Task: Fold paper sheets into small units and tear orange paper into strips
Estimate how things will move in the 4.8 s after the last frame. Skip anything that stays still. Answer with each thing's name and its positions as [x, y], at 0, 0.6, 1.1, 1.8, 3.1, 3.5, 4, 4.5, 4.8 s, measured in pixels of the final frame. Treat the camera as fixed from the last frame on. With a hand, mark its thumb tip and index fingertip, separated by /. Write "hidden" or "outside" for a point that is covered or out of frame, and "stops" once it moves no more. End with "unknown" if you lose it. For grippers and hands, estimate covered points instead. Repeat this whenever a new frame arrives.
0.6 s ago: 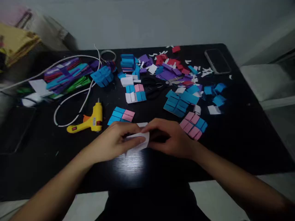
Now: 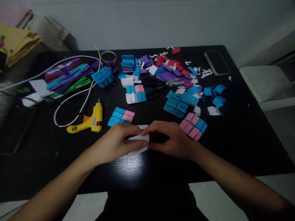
white paper sheet: [140, 139] [142, 140] [141, 138] [140, 139] [145, 130] [146, 125] [145, 128] [144, 124] [144, 124]
left hand: [147, 141]/[145, 143] [142, 137]/[141, 139] [140, 136]/[141, 137] [139, 134]/[139, 140] [137, 139]/[131, 134] [133, 132]/[126, 133] [139, 126]/[130, 113] [138, 121]/[130, 106] [139, 122]/[131, 107]
right hand: [145, 148]/[141, 136] [147, 142]/[142, 132] [146, 145]/[146, 130] [147, 143]/[145, 130] [149, 143]/[156, 135] [150, 135]/[158, 129] [151, 127]/[156, 113] [153, 120]/[153, 115] [151, 123]/[153, 117]

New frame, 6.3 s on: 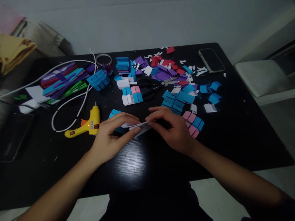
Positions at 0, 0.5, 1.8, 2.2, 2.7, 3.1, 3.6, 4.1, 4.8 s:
white paper sheet: [141, 128] [141, 134] [139, 136] [141, 131] [145, 131] [148, 127] [149, 126] [148, 125] [141, 131]
left hand: [140, 129]/[141, 125] [139, 129]/[142, 127] [139, 128]/[140, 127] [135, 124]/[135, 122] [132, 122]/[134, 122] [133, 121]/[131, 123] [129, 120]/[129, 120] [129, 121]/[130, 125] [135, 127]/[136, 127]
right hand: [148, 123]/[147, 123] [144, 128]/[145, 126] [143, 130]/[142, 126] [147, 123]/[148, 123] [147, 121]/[149, 122] [149, 117]/[151, 118] [151, 115]/[153, 116] [151, 114]/[153, 115] [144, 129]/[145, 126]

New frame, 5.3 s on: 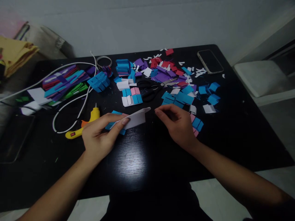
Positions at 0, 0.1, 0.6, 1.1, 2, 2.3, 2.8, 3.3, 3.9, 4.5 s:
white paper sheet: [136, 118] [137, 114] [138, 134] [145, 143] [149, 143] [145, 142] [142, 141] [148, 130] [150, 126] [151, 125]
left hand: [126, 121]/[128, 119] [127, 123]/[132, 119] [133, 129]/[138, 121] [141, 132]/[138, 134] [132, 124]/[129, 130] [142, 133]/[139, 128] [140, 126]/[137, 129] [138, 127]/[136, 125] [138, 127]/[138, 118] [139, 129]/[140, 119]
right hand: [154, 111]/[155, 113] [154, 110]/[154, 118] [142, 128]/[144, 129] [140, 136]/[143, 134] [141, 133]/[145, 131] [141, 133]/[143, 128] [140, 135]/[142, 128] [145, 129]/[149, 118] [147, 124]/[149, 115] [147, 126]/[153, 113]

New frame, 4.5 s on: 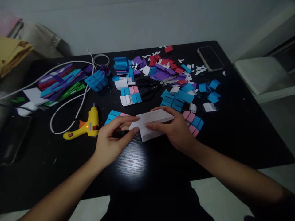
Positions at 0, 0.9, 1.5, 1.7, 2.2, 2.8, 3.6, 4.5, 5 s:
white paper sheet: [150, 125] [150, 126] [151, 128] [151, 128] [154, 142] [153, 146] [152, 143] [151, 146] [145, 138]
left hand: [138, 129]/[139, 119] [135, 128]/[138, 119] [136, 130]/[140, 120] [137, 129]/[140, 120] [139, 138]/[145, 131] [144, 140]/[146, 132] [133, 135]/[131, 139] [135, 132]/[134, 135] [137, 128]/[134, 131]
right hand: [146, 126]/[152, 113] [145, 127]/[150, 113] [147, 122]/[152, 113] [146, 125]/[149, 114] [149, 141]/[146, 131] [144, 145]/[146, 138] [144, 140]/[146, 134] [142, 146]/[144, 138] [142, 131]/[143, 132]

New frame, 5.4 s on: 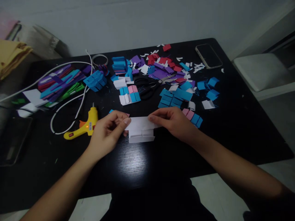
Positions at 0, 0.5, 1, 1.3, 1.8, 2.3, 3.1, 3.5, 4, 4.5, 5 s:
white paper sheet: [141, 128] [140, 127] [142, 127] [141, 126] [143, 134] [146, 139] stops
left hand: [131, 119]/[129, 121] [132, 119]/[130, 118] [134, 121]/[131, 121] [135, 121]/[131, 119] [138, 129]/[138, 126] [139, 128]/[138, 128] [136, 128]/[139, 128] [140, 127]/[139, 129] stops
right hand: [146, 119]/[146, 119] [144, 123]/[146, 118] [143, 125]/[146, 116] [143, 125]/[144, 115] [142, 126]/[146, 119] [143, 130]/[144, 123] [140, 128]/[141, 127] [140, 131]/[141, 126] [140, 131]/[141, 128] [141, 130]/[142, 128] [141, 128]/[143, 129]

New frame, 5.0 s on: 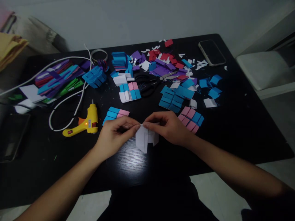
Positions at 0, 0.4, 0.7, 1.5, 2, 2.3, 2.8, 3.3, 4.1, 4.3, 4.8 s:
white paper sheet: [146, 137] [143, 125] [135, 128] [138, 133] [137, 135] [136, 136] [137, 132] [138, 132] [140, 136] [145, 138] [136, 126]
left hand: [140, 127]/[139, 127] [140, 127]/[137, 129] [137, 122]/[131, 118] [138, 125]/[136, 121] [138, 125]/[137, 123] [136, 125]/[137, 125] [137, 127]/[139, 121] [138, 124]/[139, 123] [140, 126]/[139, 127] [141, 128]/[140, 130] [132, 118]/[130, 120]
right hand: [142, 125]/[143, 126] [146, 117]/[146, 112] [142, 135]/[138, 124] [143, 123]/[143, 121] [143, 126]/[143, 123] [144, 126]/[141, 123] [140, 128]/[142, 123] [140, 128]/[141, 123] [141, 125]/[142, 126] [141, 127]/[143, 128] [139, 136]/[139, 123]

